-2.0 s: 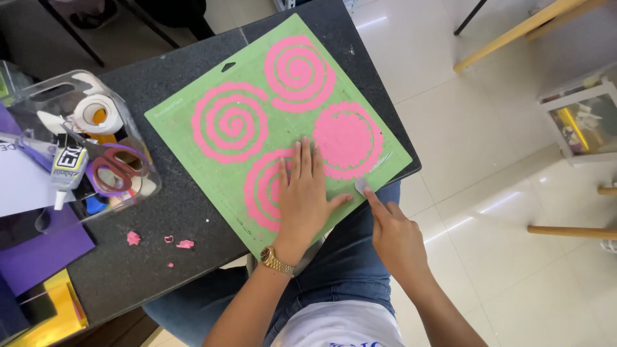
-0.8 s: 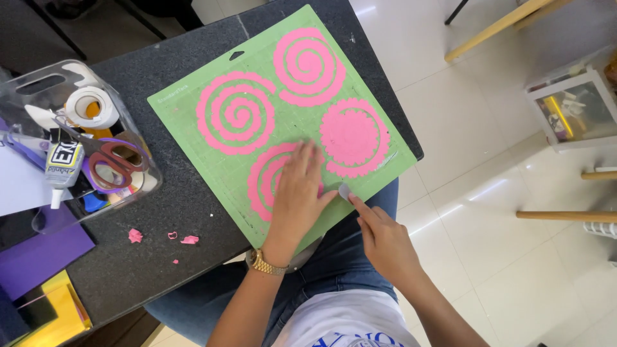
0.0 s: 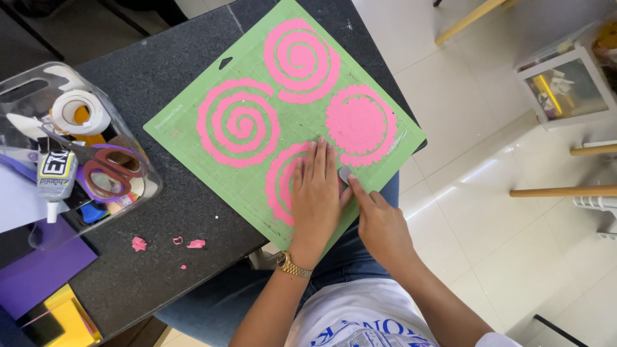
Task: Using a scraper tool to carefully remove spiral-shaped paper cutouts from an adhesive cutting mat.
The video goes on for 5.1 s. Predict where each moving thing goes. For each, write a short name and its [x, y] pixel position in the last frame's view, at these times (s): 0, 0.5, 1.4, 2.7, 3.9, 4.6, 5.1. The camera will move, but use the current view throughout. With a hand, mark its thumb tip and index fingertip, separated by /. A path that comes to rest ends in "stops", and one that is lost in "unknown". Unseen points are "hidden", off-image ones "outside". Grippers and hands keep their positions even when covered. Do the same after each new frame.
green adhesive cutting mat: [284, 133] [286, 133] [285, 138] [287, 148] [290, 161] [293, 158] [293, 163]
white-handled metal scraper: [360, 194] [370, 191] [395, 181] [415, 198] [413, 154] [383, 121] [368, 117]
pink scalloped paper spiral: [361, 125] [361, 125] [363, 152] [381, 174] [365, 183] [359, 181] [360, 176]
left hand: [349, 188]/[330, 148] [356, 185]/[336, 148] [333, 211]/[329, 183] [354, 182]/[357, 167] [343, 196]/[319, 154] stops
right hand: [365, 204]/[351, 177] [371, 199]/[361, 175] [389, 190]/[391, 170] [396, 192]/[399, 195] [391, 152]/[388, 153] [366, 137]/[357, 127] [358, 135]/[357, 135]

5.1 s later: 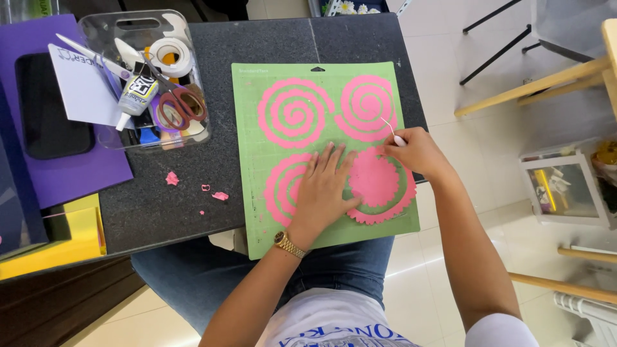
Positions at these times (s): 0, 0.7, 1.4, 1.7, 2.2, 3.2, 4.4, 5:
green adhesive cutting mat: [325, 156] [324, 155] [323, 150] [326, 151] [319, 155] [319, 147] [313, 160] [314, 162]
white-handled metal scraper: [397, 139] [398, 139] [435, 149] [470, 178] [433, 210] [403, 217] [413, 175] [394, 158]
pink scalloped paper spiral: [380, 184] [380, 184] [394, 178] [390, 174] [394, 184] [384, 174] [375, 183] [376, 184]
left hand: [358, 200]/[353, 152] [359, 199]/[353, 157] [369, 193]/[363, 185] [364, 186]/[362, 183] [376, 194]/[383, 163] [369, 179]/[371, 157] [353, 211]/[339, 155] [354, 213]/[338, 155]
right hand: [384, 152]/[383, 152] [390, 152]/[387, 154] [411, 158]/[409, 150] [443, 171]/[449, 164] [414, 209]/[417, 198] [386, 208]/[385, 203] [393, 168]/[393, 169] [383, 171]/[378, 169]

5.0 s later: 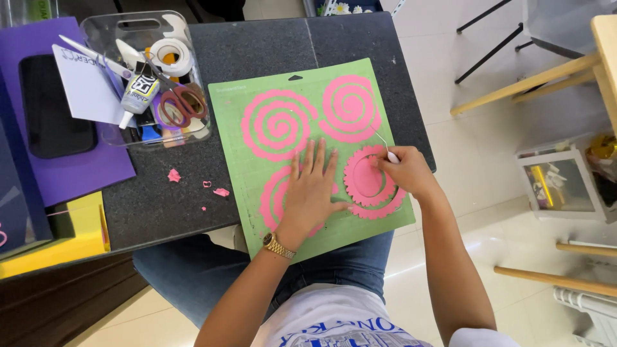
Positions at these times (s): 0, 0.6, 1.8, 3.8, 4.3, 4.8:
green adhesive cutting mat: [311, 159] [311, 160] [311, 160] [332, 155] stops
white-handled metal scraper: [390, 154] [395, 157] [422, 154] hidden hidden [439, 197]
pink scalloped paper spiral: [373, 180] [372, 183] [388, 186] outside hidden hidden
left hand: [351, 208]/[336, 151] [351, 210]/[335, 153] [348, 210]/[336, 154] outside outside outside
right hand: [379, 167]/[375, 166] [381, 169]/[378, 167] [406, 165]/[401, 159] unknown

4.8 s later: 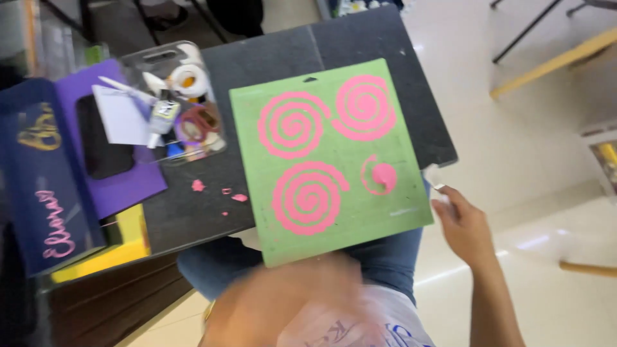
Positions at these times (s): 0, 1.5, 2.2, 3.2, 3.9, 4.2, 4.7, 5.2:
green adhesive cutting mat: [331, 160] [332, 144] [331, 140] [331, 142] [330, 141] [325, 141] [310, 153] [310, 153]
white-handled metal scraper: [447, 196] [411, 203] [424, 194] [413, 164] [431, 168] [469, 159] [396, 191] [413, 183]
small round pink paper piece: [385, 176] [385, 176] [385, 176] [389, 178] [402, 176] [437, 164] [360, 191] hidden
left hand: outside [386, 203]/[390, 151] [387, 204]/[383, 139] [390, 204]/[379, 138] [388, 204]/[378, 140] [393, 194]/[377, 135] [359, 192]/[365, 181] outside
right hand: [437, 202]/[436, 195] [412, 207]/[403, 188] [420, 191]/[402, 176] [390, 174]/[393, 172] [404, 170]/[407, 167] [442, 158]/[446, 160] [366, 193]/[369, 197] [402, 182]/[393, 171]

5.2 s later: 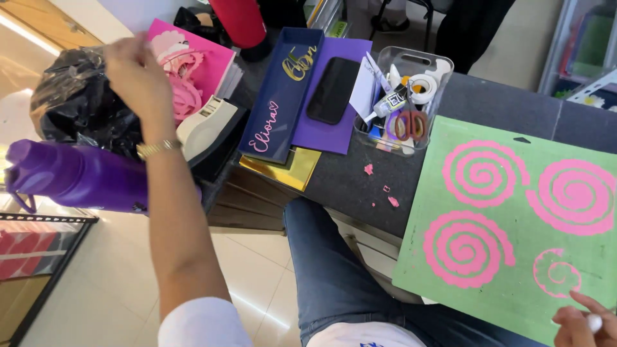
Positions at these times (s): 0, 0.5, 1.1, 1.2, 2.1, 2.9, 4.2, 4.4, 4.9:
white-handled metal scraper: [590, 322] outside [576, 344] [566, 346] [559, 324] [545, 335] [611, 303] [610, 300] outside
thin curled pink paper strip: [556, 274] [556, 274] [556, 274] [556, 274] [556, 274] [556, 274] [568, 282] [577, 280] [598, 282]
left hand: [143, 49]/[143, 31] [405, 171]/[391, 108] [545, 314]/[558, 242] [543, 319]/[559, 241] [523, 313]/[558, 248] [529, 315]/[561, 243] [543, 323]/[564, 244] [539, 320]/[560, 244] [538, 319]/[559, 242]
right hand: [574, 311]/[571, 293] [592, 345]/[612, 321] outside/[577, 325] outside/[562, 325] [552, 326]/[555, 310] [538, 341]/[549, 321] [579, 283]/[581, 285] [582, 283]/[584, 282] outside

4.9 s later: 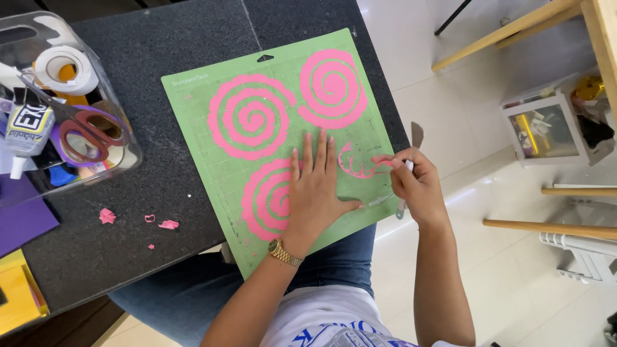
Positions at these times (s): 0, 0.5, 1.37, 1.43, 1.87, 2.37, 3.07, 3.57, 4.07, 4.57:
green adhesive cutting mat: [291, 149] [293, 149] [299, 171] [299, 171] [299, 171] [299, 171] [302, 146] [295, 145] stops
white-handled metal scraper: [409, 169] [433, 128] [359, 196] [341, 204] [385, 177] [403, 162] [385, 198] [384, 175] [379, 200] [385, 194]
thin curled pink paper strip: [364, 166] [383, 133] [327, 254] [304, 262] outside hidden hidden hidden hidden hidden
left hand: [359, 209]/[331, 140] [362, 187]/[332, 138] [332, 220]/[338, 201] [313, 225]/[320, 214] outside unknown
right hand: [395, 157]/[391, 161] [434, 110]/[429, 116] [333, 202]/[331, 200] [322, 208]/[319, 200] [370, 183]/[357, 160] [390, 179]/[389, 155] [385, 205]/[372, 184] [382, 184]/[371, 164] [383, 207]/[369, 181] [386, 199]/[376, 177]

